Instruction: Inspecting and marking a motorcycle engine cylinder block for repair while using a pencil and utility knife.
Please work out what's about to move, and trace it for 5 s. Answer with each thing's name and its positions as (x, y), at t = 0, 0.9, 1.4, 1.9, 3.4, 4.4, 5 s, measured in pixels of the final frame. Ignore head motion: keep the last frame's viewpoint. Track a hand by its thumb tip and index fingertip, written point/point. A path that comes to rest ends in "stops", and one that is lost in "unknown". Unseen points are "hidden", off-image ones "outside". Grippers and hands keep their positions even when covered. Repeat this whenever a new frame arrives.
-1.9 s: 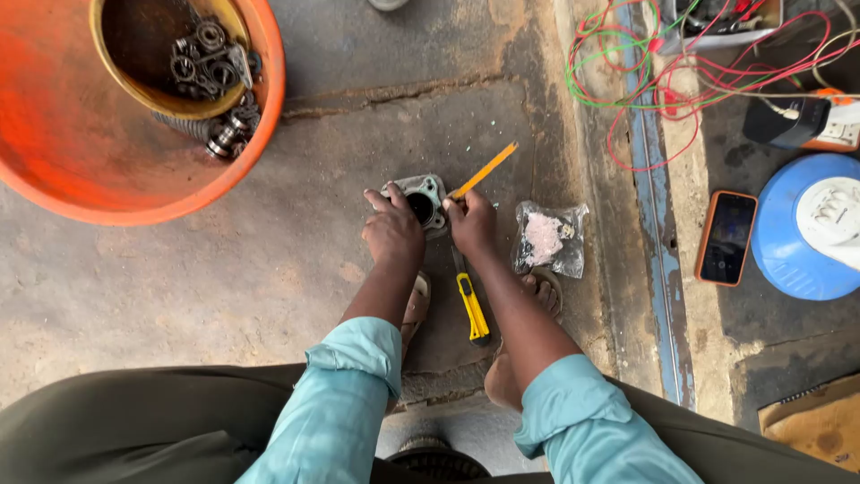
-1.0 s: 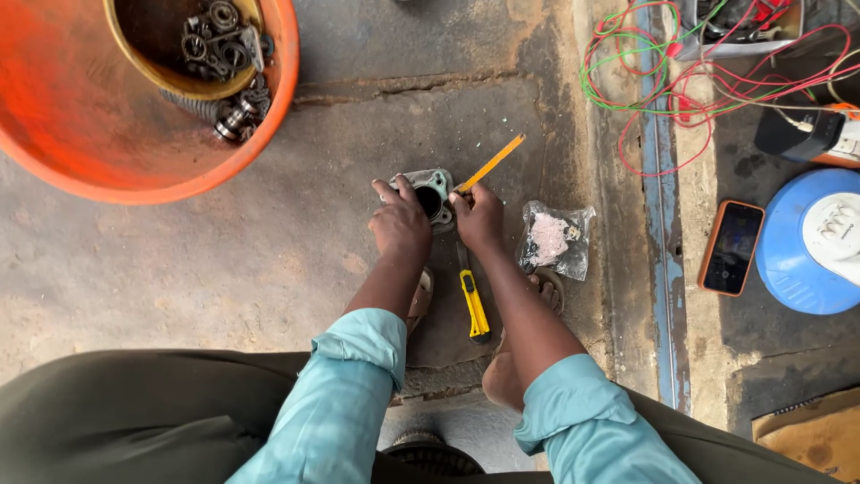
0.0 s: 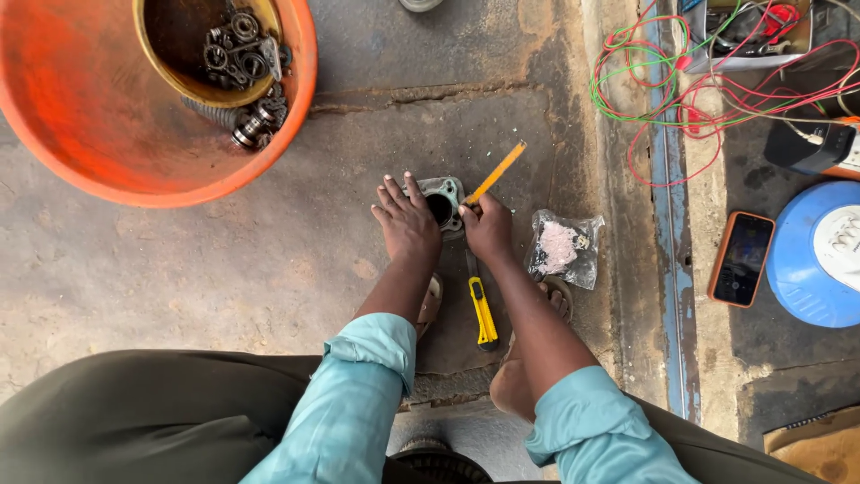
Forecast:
thin orange pencil-like blade: (494, 173) (506, 192) (499, 194) (514, 202) (502, 194) (507, 222) (493, 225)
left hand: (424, 212)/(404, 174) (424, 210)/(409, 172) (424, 264)/(412, 169) (420, 232)/(386, 193) (448, 276)/(398, 200) (451, 277)/(394, 195) (433, 231)/(399, 189)
right hand: (461, 208)/(468, 207) (464, 214)/(471, 213) (460, 218)/(464, 217) (467, 217)/(468, 216) (461, 216)/(466, 214) (460, 219)/(465, 221) (448, 227)/(455, 228)

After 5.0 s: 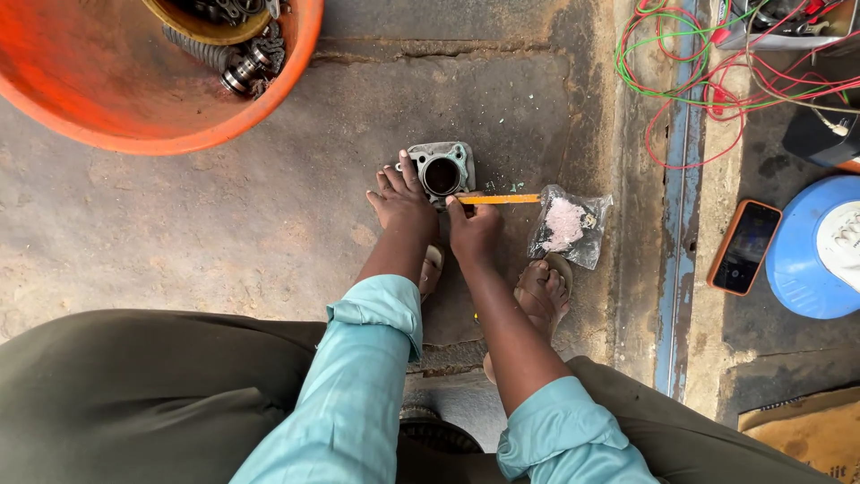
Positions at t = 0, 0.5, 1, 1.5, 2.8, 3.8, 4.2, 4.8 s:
thin orange pencil-like blade: (497, 199) (504, 207) (524, 191) (529, 167) (507, 122) (493, 122) (495, 121) (487, 120)
left hand: (434, 201)/(400, 155) (433, 235)/(406, 137) (422, 199)/(412, 149) (424, 189)/(414, 139) (425, 213)/(404, 134) (421, 217)/(403, 134) (422, 214)/(402, 135) (430, 224)/(401, 133)
right hand: (450, 198)/(457, 200) (457, 194)/(461, 198) (477, 186)/(477, 186) (479, 172)/(482, 175) (468, 157)/(470, 153) (459, 158)/(464, 156) stops

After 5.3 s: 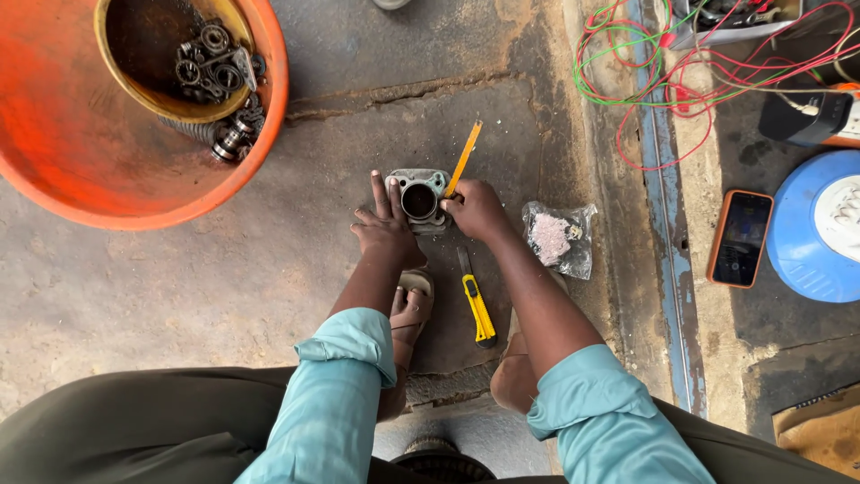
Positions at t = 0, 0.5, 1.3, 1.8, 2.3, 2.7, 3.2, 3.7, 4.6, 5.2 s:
thin orange pencil-like blade: (462, 160) (465, 160) (465, 156) (461, 159) (471, 157) (473, 154) (475, 154) (483, 152) (480, 158) (473, 155)

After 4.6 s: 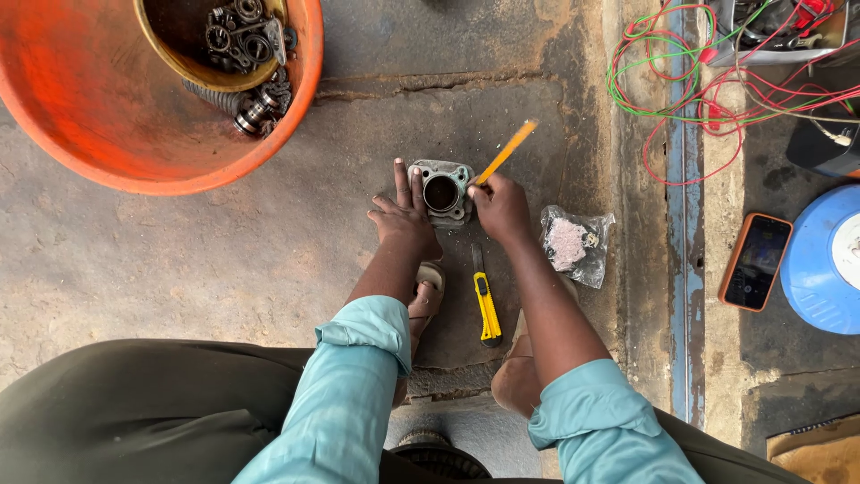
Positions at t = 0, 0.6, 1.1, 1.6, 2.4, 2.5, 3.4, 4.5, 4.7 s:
thin orange pencil-like blade: (504, 153) (498, 149) (500, 147) (499, 149) (489, 147) (494, 146) (500, 156) (523, 179) (519, 177)

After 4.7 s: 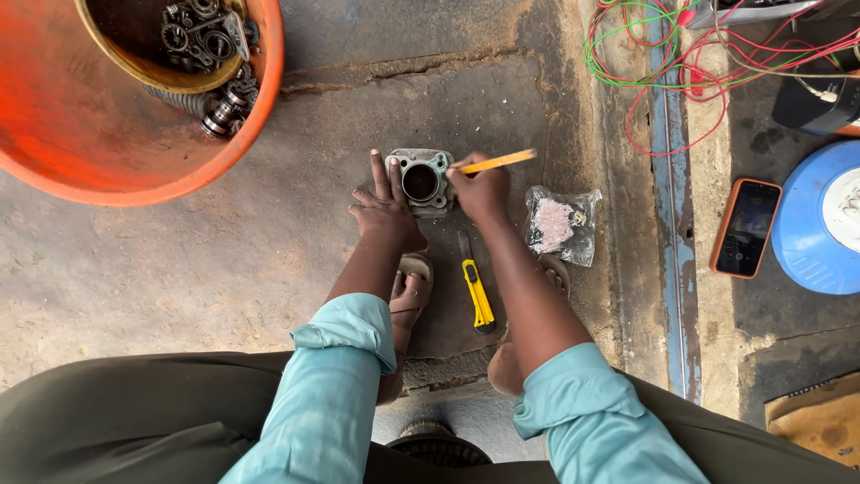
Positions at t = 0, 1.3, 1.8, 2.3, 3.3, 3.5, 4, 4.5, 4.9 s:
thin orange pencil-like blade: (494, 161) (507, 161) (510, 181) (495, 183) (506, 178) (505, 182) (506, 181) (485, 156) (487, 172)
right hand: (452, 169)/(457, 170) (455, 173)/(461, 175) (461, 187)/(467, 187) (451, 186)/(455, 181) (455, 185)/(453, 180) (454, 186)/(453, 181) (456, 183)/(455, 179) (450, 188)/(453, 182) (450, 178)/(458, 176)

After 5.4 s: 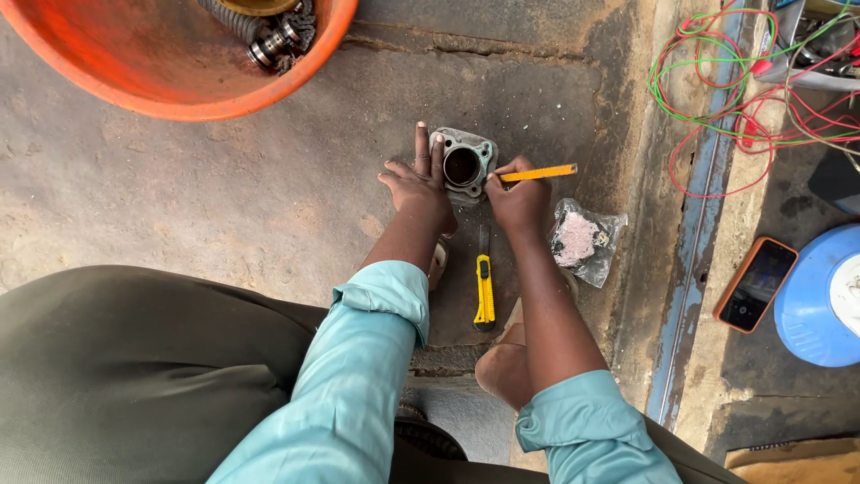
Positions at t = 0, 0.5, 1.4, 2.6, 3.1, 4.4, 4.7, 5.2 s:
thin orange pencil-like blade: (536, 173) (541, 178) (536, 166) (550, 185) (548, 189) (545, 185) (545, 187) (548, 194)

